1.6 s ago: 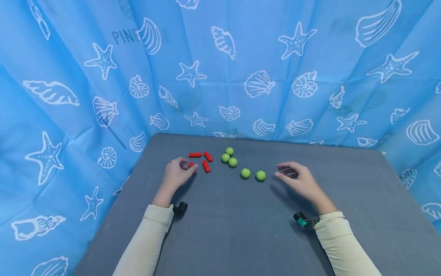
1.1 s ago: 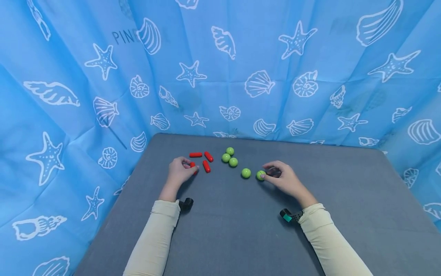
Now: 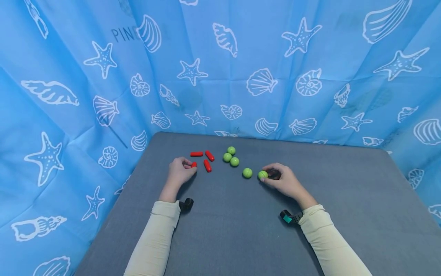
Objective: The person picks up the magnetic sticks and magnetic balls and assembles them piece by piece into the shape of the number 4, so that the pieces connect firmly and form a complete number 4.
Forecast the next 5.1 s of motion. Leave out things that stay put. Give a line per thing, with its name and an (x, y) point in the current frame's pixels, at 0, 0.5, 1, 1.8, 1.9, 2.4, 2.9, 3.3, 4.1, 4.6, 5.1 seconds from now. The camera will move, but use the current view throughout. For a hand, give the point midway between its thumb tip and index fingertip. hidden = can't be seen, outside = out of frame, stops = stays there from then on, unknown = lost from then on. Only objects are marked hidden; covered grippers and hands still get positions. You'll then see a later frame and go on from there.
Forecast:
red magnetic stick: (194, 165) (199, 164) (220, 170) (241, 186) (240, 186) (240, 188) (242, 191) (239, 195) (235, 197) (233, 194) (233, 193)
green magnetic ball: (263, 176) (264, 176) (262, 174) (251, 180) (250, 181) (249, 182) (248, 184) (246, 185) (241, 187) (237, 183) (235, 180)
left hand: (199, 167) (204, 165) (224, 172) (244, 188) (243, 188) (244, 190) (245, 192) (246, 193) (242, 193) (238, 189) (237, 188)
right hand: (267, 175) (267, 175) (266, 173) (255, 179) (254, 180) (253, 181) (252, 182) (250, 184) (253, 179) (254, 171) (251, 174)

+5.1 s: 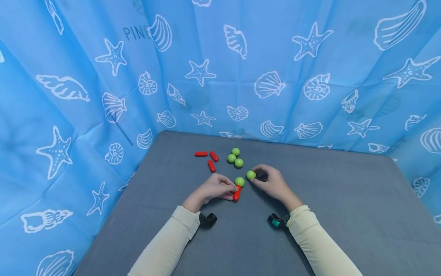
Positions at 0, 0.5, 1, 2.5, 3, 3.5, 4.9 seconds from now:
green magnetic ball: (251, 176) (249, 180) (240, 195) (234, 204) stops
left hand: (241, 189) (240, 189) (241, 189) (241, 189) (241, 189) (241, 189) (218, 169)
right hand: (256, 175) (252, 181) (244, 197) (244, 199) (248, 191) (247, 180) (246, 181)

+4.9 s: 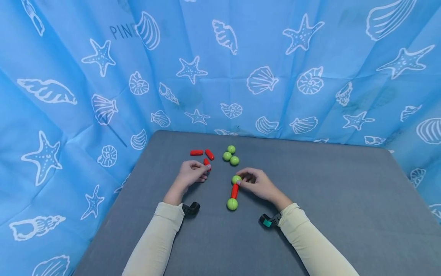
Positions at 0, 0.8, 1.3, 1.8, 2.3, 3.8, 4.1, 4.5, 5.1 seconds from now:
red magnetic stick: (207, 163) (207, 162) (210, 164) (211, 169) (218, 176) (244, 206) stops
left hand: (213, 168) (212, 164) (213, 166) (214, 171) (222, 177) (249, 207) (249, 207) (242, 196) (239, 195)

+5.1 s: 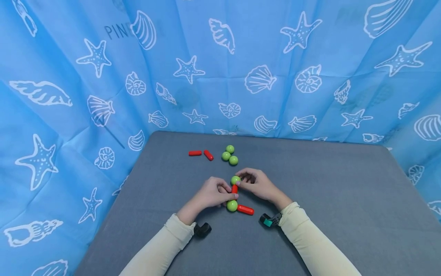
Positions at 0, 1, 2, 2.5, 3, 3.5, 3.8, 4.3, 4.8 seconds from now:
green magnetic ball: (234, 160) (234, 160) (234, 160) (233, 160) (235, 161) (247, 170) (255, 184) (262, 199) (258, 203)
right hand: (240, 180) (242, 178) (242, 160) (237, 159) (238, 159) (251, 170) (260, 184) (267, 200) (263, 203)

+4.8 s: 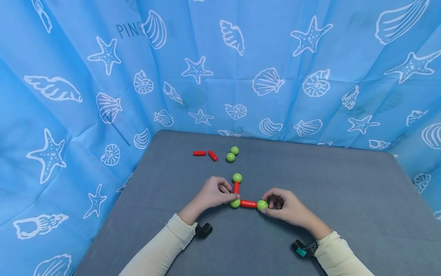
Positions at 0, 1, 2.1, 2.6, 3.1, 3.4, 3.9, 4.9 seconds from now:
right hand: (267, 205) (267, 205) (266, 182) (253, 166) (236, 153) (227, 149) (218, 150) (215, 155)

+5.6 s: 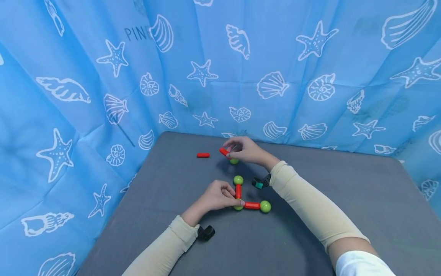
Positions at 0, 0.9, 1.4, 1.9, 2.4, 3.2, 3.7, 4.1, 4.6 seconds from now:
red magnetic stick: (225, 153) (263, 177) (267, 190) stops
right hand: (230, 151) (268, 176) (273, 187) stops

